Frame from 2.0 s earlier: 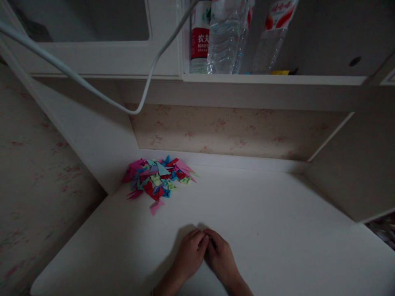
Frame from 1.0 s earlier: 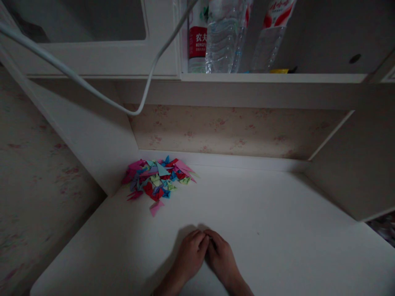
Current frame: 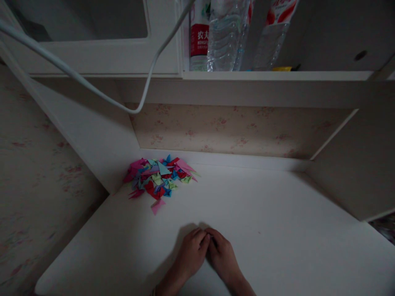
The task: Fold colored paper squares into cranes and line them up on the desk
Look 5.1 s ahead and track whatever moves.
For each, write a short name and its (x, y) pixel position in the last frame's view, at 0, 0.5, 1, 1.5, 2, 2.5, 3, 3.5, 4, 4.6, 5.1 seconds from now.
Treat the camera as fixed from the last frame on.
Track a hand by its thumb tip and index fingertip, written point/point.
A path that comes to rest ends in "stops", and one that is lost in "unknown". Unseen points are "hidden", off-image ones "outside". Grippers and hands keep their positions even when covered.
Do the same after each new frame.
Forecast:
pink paper crane: (157, 206) (157, 206) (157, 206) (157, 206) (159, 205) (203, 228) (207, 225) (206, 228) stops
left hand: (208, 235)/(212, 241) (208, 235)/(212, 241) (208, 235)/(212, 241) (194, 226)/(197, 233) (159, 209)/(162, 201) (200, 220)/(202, 230) (198, 223)/(201, 227) (200, 227)/(203, 229) stops
right hand: (209, 238)/(202, 232) (209, 238)/(202, 232) (209, 238)/(203, 232) (207, 238)/(202, 235) (206, 238)/(201, 237) (212, 232)/(209, 222) (214, 227)/(209, 227) (213, 227)/(209, 229) stops

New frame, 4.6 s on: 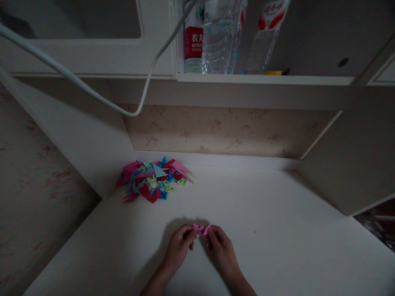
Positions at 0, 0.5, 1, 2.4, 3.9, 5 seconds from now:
pink paper crane: (201, 229) (202, 230) (208, 228) (236, 172) stops
left hand: (196, 229)/(198, 232) (197, 229)/(198, 232) (204, 229)/(205, 232) (233, 171)/(232, 174) (201, 242)/(207, 245) (200, 243)/(206, 245)
right hand: (209, 229)/(204, 233) (209, 229)/(204, 233) (220, 222)/(215, 226) (238, 218)/(235, 223) (236, 227)/(235, 227) (215, 219)/(210, 219)

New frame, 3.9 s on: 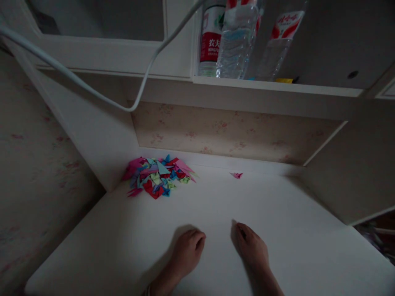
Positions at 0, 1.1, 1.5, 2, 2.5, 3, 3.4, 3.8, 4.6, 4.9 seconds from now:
blue paper crane: (166, 192) (166, 192) (166, 192) (165, 193) (190, 208) (199, 229) (199, 229) (199, 229) (200, 230) (213, 217)
left hand: (203, 239)/(208, 243) (201, 240)/(207, 243) (195, 232)/(200, 234) (193, 232)/(198, 231) (188, 219)/(190, 219) (194, 224)/(194, 225) (194, 223)/(194, 225) (194, 223)/(194, 226) (195, 224)/(194, 225) (193, 221)/(192, 219)
right hand: (237, 227)/(235, 228) (217, 218)/(212, 218) (170, 207)/(167, 205) (166, 200)/(163, 198) (196, 209)/(195, 208) (207, 225)/(205, 224) (208, 226)/(205, 225) (208, 226)/(205, 226) (208, 227)/(205, 227) (222, 218)/(220, 219)

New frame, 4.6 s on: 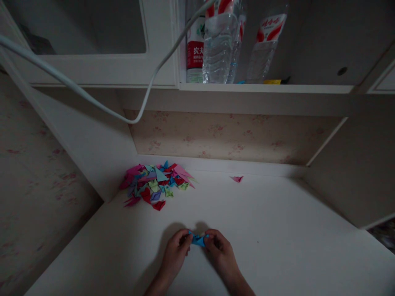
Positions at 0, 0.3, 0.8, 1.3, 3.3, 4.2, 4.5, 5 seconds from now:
blue paper crane: (198, 240) (212, 225) (255, 183) (248, 177) stops
left hand: (192, 234)/(193, 235) (190, 231)/(190, 228) (197, 234)/(198, 232) (203, 236)/(201, 233) (203, 234)/(202, 235) (203, 235)/(202, 239) stops
right hand: (206, 237)/(204, 236) (221, 226)/(219, 227) (261, 186)/(258, 183) (254, 179)/(250, 177) (238, 177)/(235, 177) unknown

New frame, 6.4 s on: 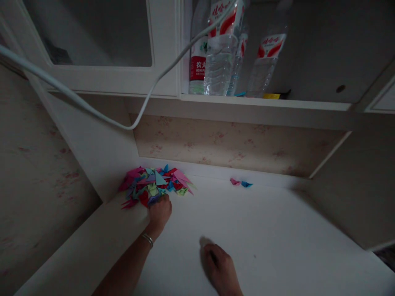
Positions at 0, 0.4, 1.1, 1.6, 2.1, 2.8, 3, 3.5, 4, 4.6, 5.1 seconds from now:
light green paper crane: (174, 196) (180, 196) (206, 245) (206, 247) (205, 245) (205, 244) (204, 245) (204, 244) (204, 245) (204, 245) (209, 242)
left hand: (169, 201)/(168, 200) (176, 206)/(178, 207) (202, 248)/(203, 240) (200, 247)/(202, 254) (198, 245)/(198, 256) (198, 244)/(198, 254) (198, 245)/(197, 254) (198, 244)/(197, 254) (198, 245)/(197, 254) (198, 247)/(198, 256) (204, 241)/(203, 247)
right hand: (207, 251)/(203, 253) (208, 250)/(204, 251) (214, 246)/(211, 252) (214, 248)/(214, 260) (215, 246)/(211, 255) (213, 248)/(210, 254) (214, 248)/(210, 253) (214, 247)/(211, 252) (213, 248)/(210, 251) (213, 247)/(209, 250) (220, 244)/(216, 249)

